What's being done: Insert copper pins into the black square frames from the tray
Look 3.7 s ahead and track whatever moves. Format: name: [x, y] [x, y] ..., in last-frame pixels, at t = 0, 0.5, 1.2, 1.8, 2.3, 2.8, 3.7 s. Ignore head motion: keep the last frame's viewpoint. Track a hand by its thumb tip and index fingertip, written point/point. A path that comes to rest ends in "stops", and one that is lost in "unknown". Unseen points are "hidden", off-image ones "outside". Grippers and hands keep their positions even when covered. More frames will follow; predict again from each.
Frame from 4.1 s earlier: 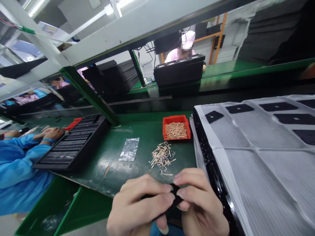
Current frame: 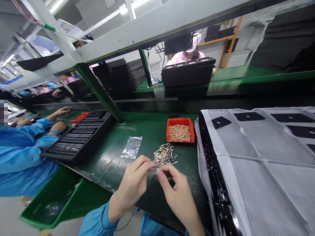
thin black and copper pin strip: [154, 169] [155, 166] [154, 168] [158, 169] [161, 166] [165, 166] [167, 165]
left hand: [147, 165]/[157, 166] [146, 162]/[154, 168] [146, 162]/[154, 167] [153, 168]/[159, 168] [157, 166]/[163, 168] [160, 168]/[166, 168] [164, 164]/[171, 163]
right hand: [158, 171]/[155, 178] [162, 171]/[154, 171] [161, 172]/[155, 178] [163, 171]/[157, 176] [166, 170]/[158, 174] [168, 168]/[162, 173] [171, 171]/[166, 168]

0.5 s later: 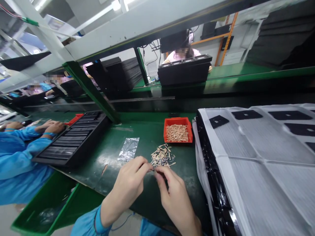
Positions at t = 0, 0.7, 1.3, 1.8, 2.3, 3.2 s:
thin black and copper pin strip: [152, 170] [152, 172] [155, 173] [159, 170] [163, 169] [164, 168]
left hand: [143, 166]/[151, 171] [143, 166]/[152, 170] [150, 172]/[157, 171] [155, 169]/[160, 171] [157, 171]/[164, 172] [161, 168]/[169, 167]
right hand: [159, 174]/[152, 175] [158, 176]/[152, 182] [161, 175]/[154, 181] [163, 174]/[155, 178] [166, 172]/[159, 176] [169, 174]/[163, 172]

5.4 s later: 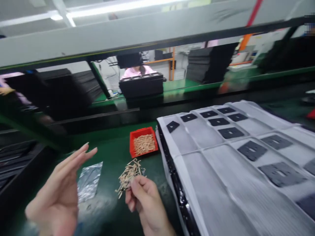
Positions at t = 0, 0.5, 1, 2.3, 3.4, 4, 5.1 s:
black square frame: [173, 127] [173, 127] [171, 120] [120, 206] [133, 196] [134, 194] [135, 194]
thin black and copper pin strip: [129, 186] [131, 184] [136, 180] [151, 175] [149, 178] hidden hidden
left hand: outside/[81, 157] [184, 131]/[178, 125] [178, 122]/[169, 121] [124, 200]/[121, 178] [134, 193]/[128, 181] [130, 198]/[130, 179] [129, 191]/[135, 188]
right hand: [132, 179]/[128, 192] [136, 183]/[128, 192] [143, 177]/[132, 188] [142, 190]/[148, 175] [142, 187]/[147, 178] [138, 189]/[138, 193] [140, 189]/[139, 192]

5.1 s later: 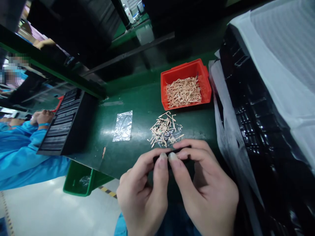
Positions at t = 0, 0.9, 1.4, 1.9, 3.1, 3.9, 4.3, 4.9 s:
black square frame: [167, 155] [158, 178] [158, 181] [156, 184] [158, 180] stops
left hand: [160, 155]/[169, 153] [136, 160]/[147, 177] [142, 162]/[145, 181] [143, 167]/[151, 180] [138, 165]/[148, 171] [141, 167]/[154, 171] [143, 165]/[154, 174] [149, 163]/[152, 169]
right hand: [177, 157]/[175, 163] [180, 163]/[176, 172] [178, 170]/[175, 184] [176, 168]/[173, 187] [176, 170]/[172, 186] [179, 168]/[173, 184] [179, 170]/[174, 190] [177, 169]/[171, 186]

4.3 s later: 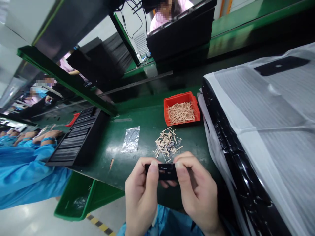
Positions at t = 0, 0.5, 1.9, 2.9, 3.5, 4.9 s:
black square frame: [164, 172] [164, 170] [153, 174] [156, 184] [158, 193] [161, 223]
left hand: [155, 161]/[162, 169] [159, 160]/[160, 167] [153, 169]/[154, 174] [151, 175]/[156, 179] [156, 189]/[167, 190] unknown
right hand: [180, 165]/[176, 178] [178, 164]/[175, 176] [170, 166]/[164, 170] [173, 171]/[165, 173] [178, 180]/[175, 186] [184, 204]/[181, 200]

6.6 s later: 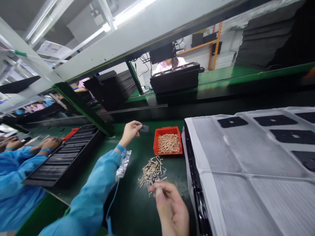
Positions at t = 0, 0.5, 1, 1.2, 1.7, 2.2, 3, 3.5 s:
thin black and copper pin strip: hidden hidden hidden [153, 159] [126, 177] [133, 194] [144, 192] [107, 174]
left hand: [143, 126]/[141, 125] [144, 134]/[142, 130] [151, 163]/[149, 158] [156, 153]/[154, 147] [128, 178]/[136, 180] [135, 196]/[135, 201] [138, 191]/[143, 191] [100, 170]/[108, 173]

